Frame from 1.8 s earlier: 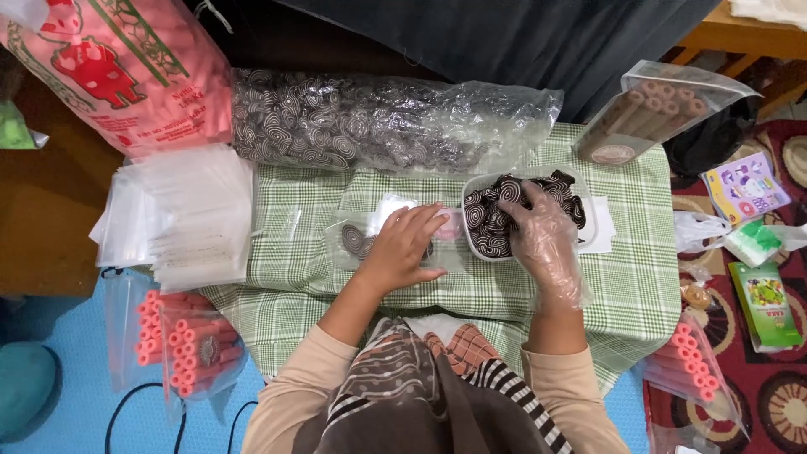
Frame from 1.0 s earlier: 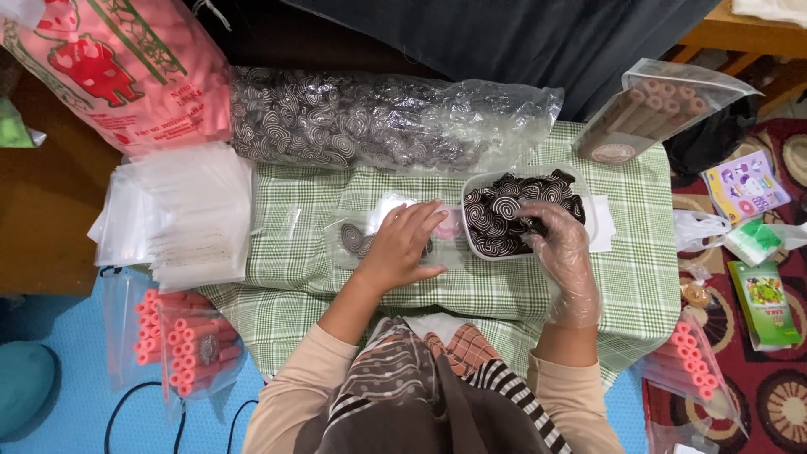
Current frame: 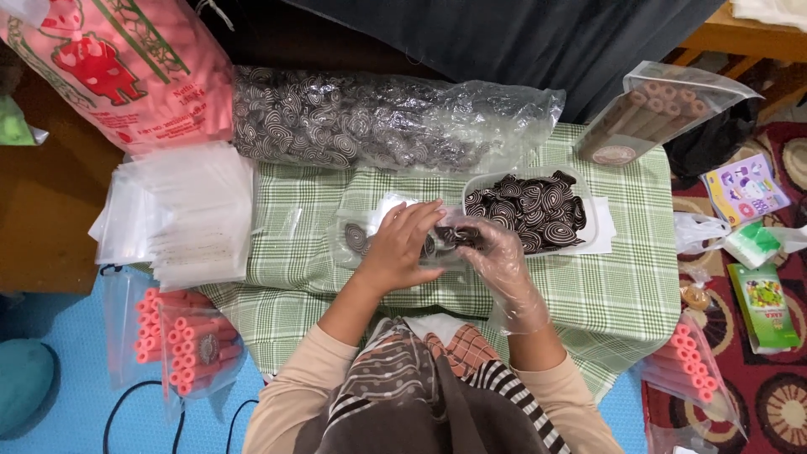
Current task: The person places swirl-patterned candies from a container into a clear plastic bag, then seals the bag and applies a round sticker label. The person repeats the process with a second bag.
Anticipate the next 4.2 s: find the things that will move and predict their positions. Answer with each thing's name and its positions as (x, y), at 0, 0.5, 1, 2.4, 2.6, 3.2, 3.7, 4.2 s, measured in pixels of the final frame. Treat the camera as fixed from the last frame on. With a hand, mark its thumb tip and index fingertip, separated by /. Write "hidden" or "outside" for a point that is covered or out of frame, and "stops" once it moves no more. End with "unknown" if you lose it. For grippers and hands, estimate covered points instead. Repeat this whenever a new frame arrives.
clear plastic stand-up pouch: (396, 240) (397, 240) (397, 239) (397, 237) (397, 236) (395, 234) (383, 209) (354, 222)
handful of swirl candies: (456, 236) (439, 244) (439, 244) hidden hidden hidden hidden hidden
handful of swirl candies: hidden hidden (484, 226) (459, 227) (446, 227) (434, 228) hidden hidden
left hand: (445, 271)/(447, 212) (444, 269)/(448, 214) (443, 270)/(451, 216) (447, 264)/(448, 203) (445, 260)/(442, 198) (446, 256)/(437, 197) (412, 231)/(359, 178) (368, 251)/(295, 165)
right hand: (442, 253)/(444, 226) (495, 240)/(494, 207) (482, 246)/(469, 217) (459, 242)/(448, 223) (447, 239)/(433, 209) (441, 229)/(453, 226) (508, 205)/(505, 200) (488, 248)/(490, 194)

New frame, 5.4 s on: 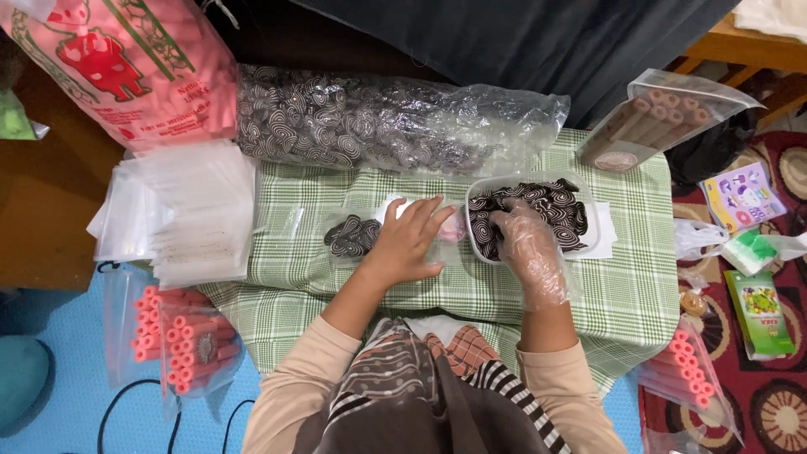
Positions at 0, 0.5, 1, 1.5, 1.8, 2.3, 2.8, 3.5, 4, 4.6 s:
clear plastic stand-up pouch: (391, 237) (392, 235) (395, 236) (396, 235) (396, 236) (395, 231) (376, 212) (361, 217) (391, 230) (392, 230)
handful of swirl candies: (502, 221) (515, 224) (489, 239) (462, 231) (449, 234) (435, 238) hidden hidden hidden hidden
left hand: (436, 268)/(454, 208) (443, 262)/(452, 205) (445, 267)/(457, 209) (445, 265)/(456, 204) (443, 264)/(453, 205) (444, 257)/(444, 194) (402, 218)/(353, 151) (381, 239)/(354, 172) (429, 263)/(439, 202) (431, 262)/(442, 203)
right hand: (508, 244)/(493, 222) (511, 236)/(502, 221) (499, 254)/(488, 233) (451, 250)/(440, 212) (458, 246)/(450, 213) (451, 233)/(457, 225) (379, 275)/(369, 278) (407, 255)/(407, 248) (462, 228)/(463, 228) (488, 253)/(476, 224)

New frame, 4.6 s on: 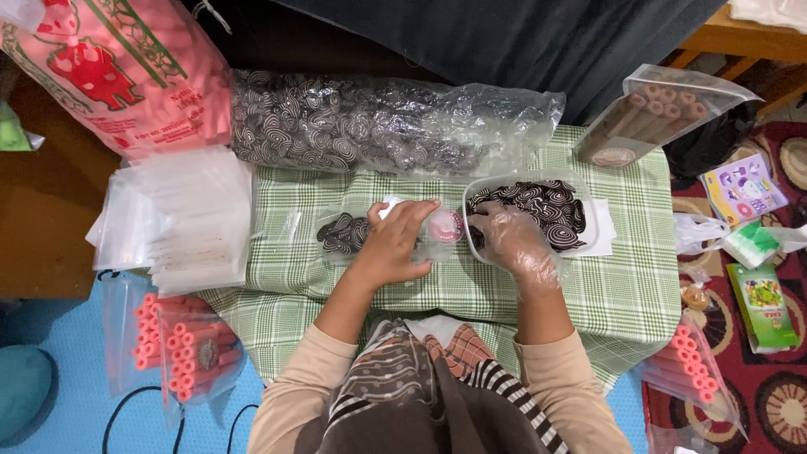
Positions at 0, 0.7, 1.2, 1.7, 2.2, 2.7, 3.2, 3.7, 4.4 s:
handful of swirl candies: hidden (483, 230) (495, 233) (512, 226) (472, 221) (449, 228) (438, 236) stops
left hand: (427, 264)/(437, 205) (426, 264)/(435, 206) (433, 263)/(441, 205) (446, 263)/(455, 201) (440, 260)/(450, 200) stops
right hand: (485, 253)/(472, 224) (489, 249)/(473, 230) (492, 242)/(480, 230) (492, 243)/(492, 225) (445, 229)/(453, 205) (443, 242)/(443, 211) (463, 235)/(457, 215) (530, 259)/(551, 214) (501, 252)/(501, 211)

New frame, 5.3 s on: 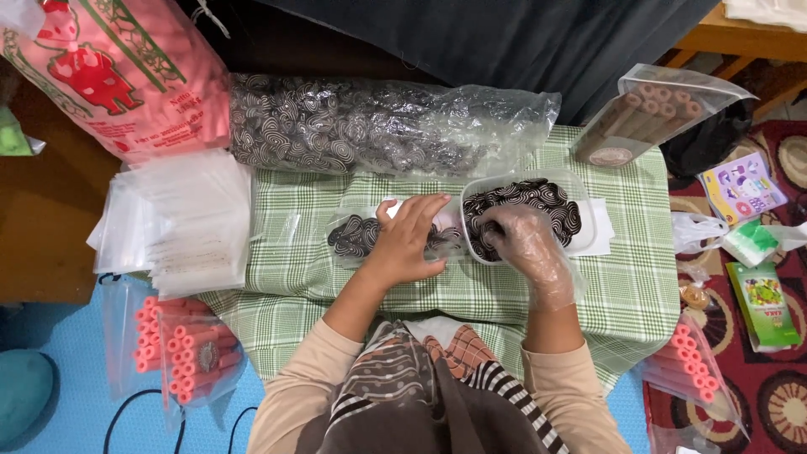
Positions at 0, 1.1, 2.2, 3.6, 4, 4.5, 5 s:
clear plastic stand-up pouch: (393, 235) (393, 235) (398, 216) (393, 227) (397, 237) (397, 235) (396, 227)
plastic container of swirl candies: (527, 217) (527, 217) (527, 217) (526, 213) (543, 217) (580, 226) (581, 227)
handful of swirl candies: (492, 228) (492, 211) hidden hidden hidden hidden hidden
left hand: (440, 262)/(448, 199) (441, 258)/(446, 196) (424, 240)/(382, 178) (399, 274)/(387, 230) (403, 280)/(396, 233) (400, 273)/(393, 226) (404, 269)/(399, 231)
right hand: (482, 232)/(480, 223) (472, 229)/(494, 196) (452, 219)/(457, 205) (452, 250)/(464, 236) (505, 266)/(503, 274) (583, 286)/(586, 288) (429, 238)/(430, 225)

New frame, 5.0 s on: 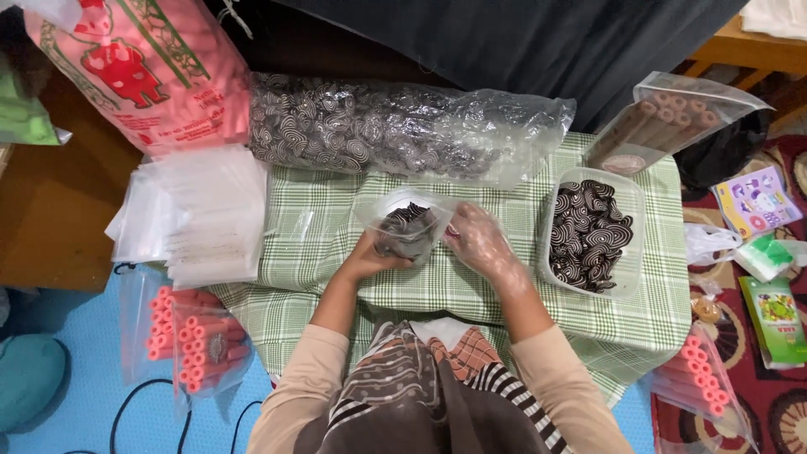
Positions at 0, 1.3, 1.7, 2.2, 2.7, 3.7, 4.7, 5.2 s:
clear plastic stand-up pouch: (407, 227) (463, 181) stops
round pink sticker label: (454, 230) hidden (503, 239) (496, 239) (498, 240) (466, 252) (464, 249) (455, 269)
stack of round pink sticker labels: (454, 231) hidden (504, 239) (498, 240) stops
small clear plastic sleeve: hidden (410, 234) (410, 234) (402, 230) (405, 233) (441, 248) (442, 253) (440, 261)
left hand: (414, 268)/(410, 230) (469, 231)/(462, 190) (404, 219)/(389, 191) (390, 230)/(380, 205) (398, 235)/(405, 230) (439, 251)/(440, 243) (451, 281)/(446, 258) (447, 280)/(444, 256)
right hand: (440, 238)/(441, 225) (484, 253)/(487, 228) (498, 262)/(506, 251) (488, 257)/(498, 245) (492, 253)/(496, 255) (451, 253)/(459, 246) (453, 254)/(465, 248) (444, 270)/(450, 265)

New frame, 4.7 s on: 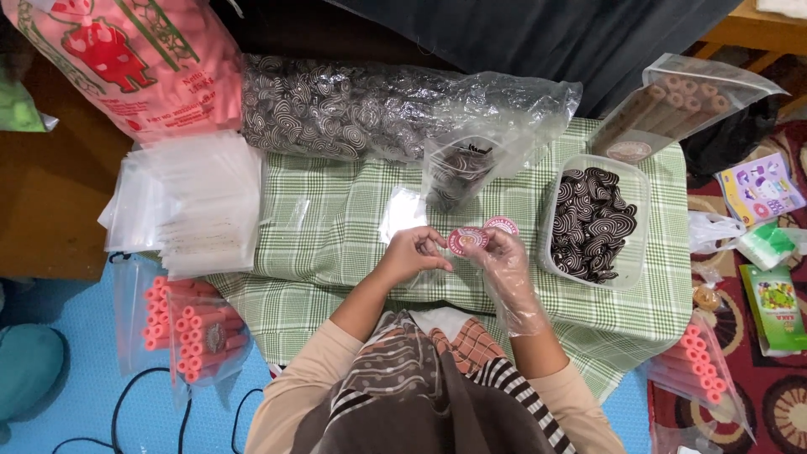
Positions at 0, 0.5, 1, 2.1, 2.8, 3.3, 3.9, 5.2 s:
round pink sticker label: (465, 241) (456, 260) (461, 245) (445, 252) (436, 257) (436, 259) (435, 259) (550, 212)
small clear plastic sleeve: (443, 246) (441, 254) (432, 246) (438, 253) (439, 256) (439, 257) (440, 256) (555, 218)
left hand: (452, 272)/(447, 249) (448, 271)/(445, 247) (434, 250)/(435, 218) (444, 253)/(441, 222) (444, 259)/(443, 225) (442, 262)/(444, 226) (444, 262)/(445, 224) (467, 204)/(453, 150)
right hand: (454, 246)/(467, 240) (445, 262)/(450, 257) (460, 245)/(462, 242) (449, 251)/(460, 245) (441, 253)/(457, 246) (443, 260)/(455, 250) (440, 257)/(457, 246) (554, 223)/(563, 224)

